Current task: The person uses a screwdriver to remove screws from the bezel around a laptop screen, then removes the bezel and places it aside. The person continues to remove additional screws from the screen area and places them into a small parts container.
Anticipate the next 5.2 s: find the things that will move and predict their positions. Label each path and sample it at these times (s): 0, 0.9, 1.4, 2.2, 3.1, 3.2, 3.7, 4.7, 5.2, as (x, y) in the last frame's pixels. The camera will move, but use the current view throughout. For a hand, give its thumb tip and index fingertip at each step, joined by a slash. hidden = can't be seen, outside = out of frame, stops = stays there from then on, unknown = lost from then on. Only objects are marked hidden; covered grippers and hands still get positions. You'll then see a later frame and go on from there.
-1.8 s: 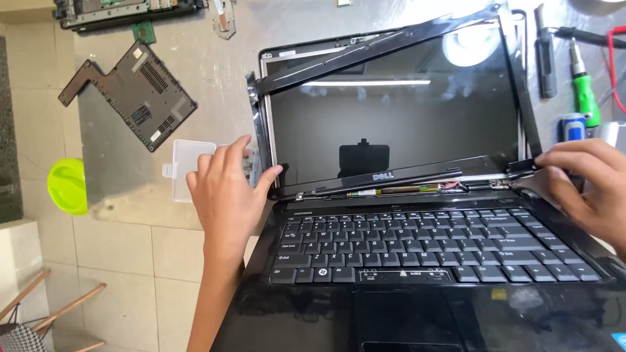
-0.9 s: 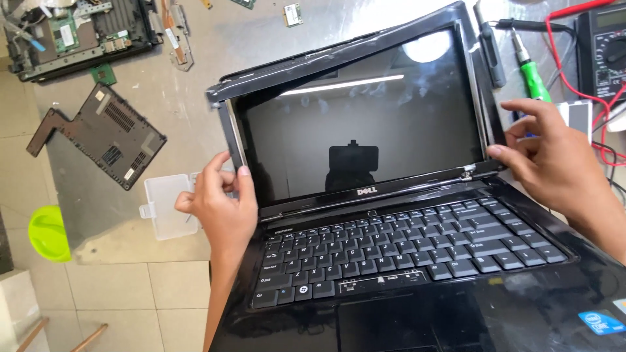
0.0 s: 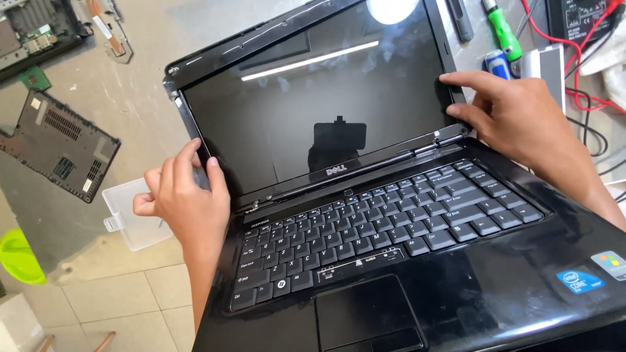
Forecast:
black Dell screen bezel: (336, 170) (338, 172) (339, 173) (345, 172) (347, 170) (353, 170) stops
blue and gray screwdriver: (497, 66) (497, 66) (497, 66) (497, 66) (504, 86) (499, 86) (603, 86) (586, 131) (587, 141)
left hand: (207, 160)/(202, 144) (253, 197)/(218, 165) (255, 210)/(223, 170) (255, 213)/(230, 170) (241, 200)/(223, 174) (238, 203)/(223, 175) (288, 192)/(283, 160) (185, 214)/(196, 156) (328, 217)/(344, 175)
right hand: (455, 110)/(445, 81) (453, 136)/(453, 113) (468, 130)/(453, 115) (494, 118)/(486, 127) (515, 100)/(513, 80) (514, 106)/(526, 78) (602, 92)/outside (569, 139)/outside (570, 146)/outside

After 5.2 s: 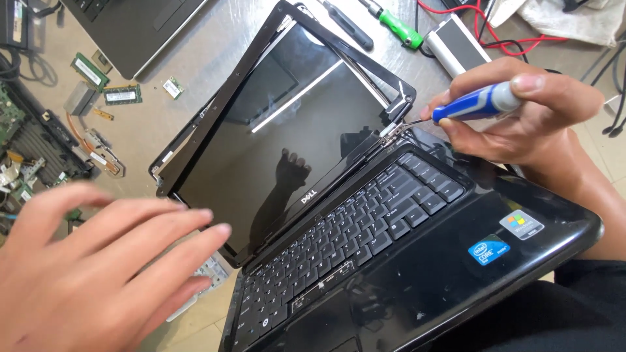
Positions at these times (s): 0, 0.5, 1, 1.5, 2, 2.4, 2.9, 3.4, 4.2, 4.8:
blue and gray screwdriver: (471, 105) (474, 108) (452, 104) (435, 100) (445, 100) (439, 101) (441, 103) (455, 89) (463, 87) (453, 98)
left hand: (213, 265)/(214, 229) (394, 131)/(392, 65) (384, 141)/(393, 90) (388, 137)/(387, 100) (384, 131)/(394, 104) (386, 128)/(396, 96) (384, 134)/(400, 95) (385, 131)/(401, 91) (387, 124)/(403, 91) (383, 127)/(400, 101)
right hand: (442, 120)/(525, 99) (443, 110)/(522, 90) (460, 110)/(490, 81) (477, 89)/(456, 80) (459, 128)/(479, 84) (461, 107)/(458, 85) (491, 141)/(455, 89) (498, 83)/(487, 55) (491, 124)/(502, 64) (441, 141)/(484, 76)

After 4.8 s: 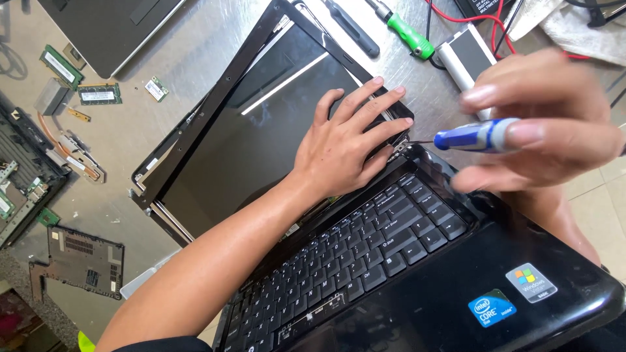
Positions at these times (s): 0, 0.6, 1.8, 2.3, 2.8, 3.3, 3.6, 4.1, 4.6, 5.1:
black Dell screen bezel: (294, 210) (293, 213) (292, 214) (291, 215) (291, 215) (291, 217) (288, 221) (287, 213) stops
blue and gray screwdriver: (471, 138) (486, 125) (525, 105) (511, 112) (483, 138) (538, 102) (570, 65) (531, 36) (496, 49) (447, 66)
left hand: (387, 147)/(408, 123) (385, 149)/(407, 125) (396, 152)/(391, 147) (398, 156)/(383, 154) (397, 154)/(383, 156) (396, 162)/(400, 141) (351, 132)/(358, 112) (239, 82)/(235, 58) (250, 74)/(241, 52) (250, 76)/(243, 57)
right hand: (456, 187)/(514, 130) (512, 133)/(546, 102) (579, 107)/(559, 71) (553, 124)/(588, 68) (479, 159)/(558, 111) (568, 108)/(583, 63) outside (596, 38)/(585, 30) (541, 43)/(555, 50) (473, 73)/(491, 81)

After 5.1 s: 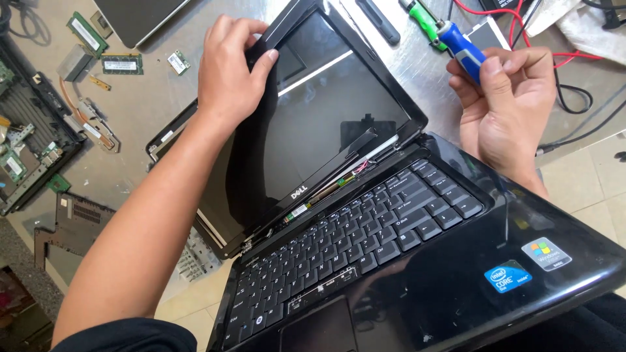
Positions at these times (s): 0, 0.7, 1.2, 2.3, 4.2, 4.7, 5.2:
black Dell screen bezel: (298, 191) (299, 192) (298, 191) (297, 191) (281, 200) (278, 203) (290, 198)
blue and gray screwdriver: (464, 52) (468, 54) (469, 60) (447, 66) hidden hidden hidden
left hand: (270, 53)/(266, 33) (279, 45)/(280, 19) (280, 41)/(280, 14) (326, 93)/(334, 79) (184, 223)/(164, 217) (184, 223)/(163, 216) (184, 224)/(160, 210)
right hand: (489, 58)/(506, 68) (495, 61)/(514, 69) (493, 66)/(511, 76) (464, 74)/(486, 89) unknown

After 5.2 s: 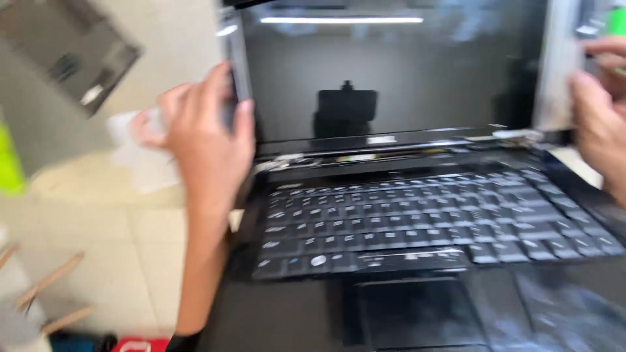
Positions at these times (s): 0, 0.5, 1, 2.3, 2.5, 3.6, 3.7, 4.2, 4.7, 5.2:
black Dell screen bezel: (381, 140) (393, 101) (388, 104) (388, 104) (388, 104) (387, 105) (388, 103) (393, 104) (386, 103) (379, 103)
left hand: (246, 104)/(228, 69) (250, 91)/(243, 63) (210, 194)/(229, 181) (252, 240)/(263, 218) (251, 241)/(264, 219) (263, 237)/(270, 219) stops
right hand: (580, 75)/(581, 52) (579, 68)/(595, 51) (585, 182)/(560, 156) (562, 182)/(552, 152) (564, 188)/(563, 156) (541, 141)/(556, 126) (549, 135)/(562, 125) (575, 138)/(593, 115) (543, 135)/(550, 97) (528, 154)/(535, 131)

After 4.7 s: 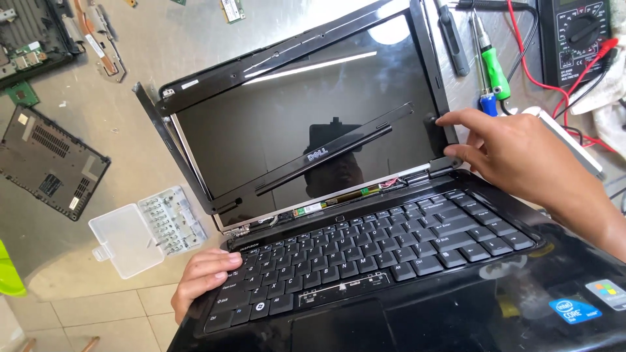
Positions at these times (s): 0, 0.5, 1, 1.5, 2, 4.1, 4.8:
black Dell screen bezel: (317, 154) (315, 156) (311, 159) (325, 153) (313, 155) (312, 157) (309, 168)
left hand: (211, 296)/(224, 278) (214, 297)/(224, 276) (107, 267)/(104, 249) (173, 111)/(149, 79) (176, 114)/(157, 95) (218, 84)/(243, 70) (341, 177)/(361, 152)
right hand: (451, 154)/(445, 124) (450, 173)/(450, 152) (447, 174)/(454, 161) (455, 135)/(451, 109) (399, 25)/outside (449, 79)/(407, 29) (451, 172)/(447, 125)

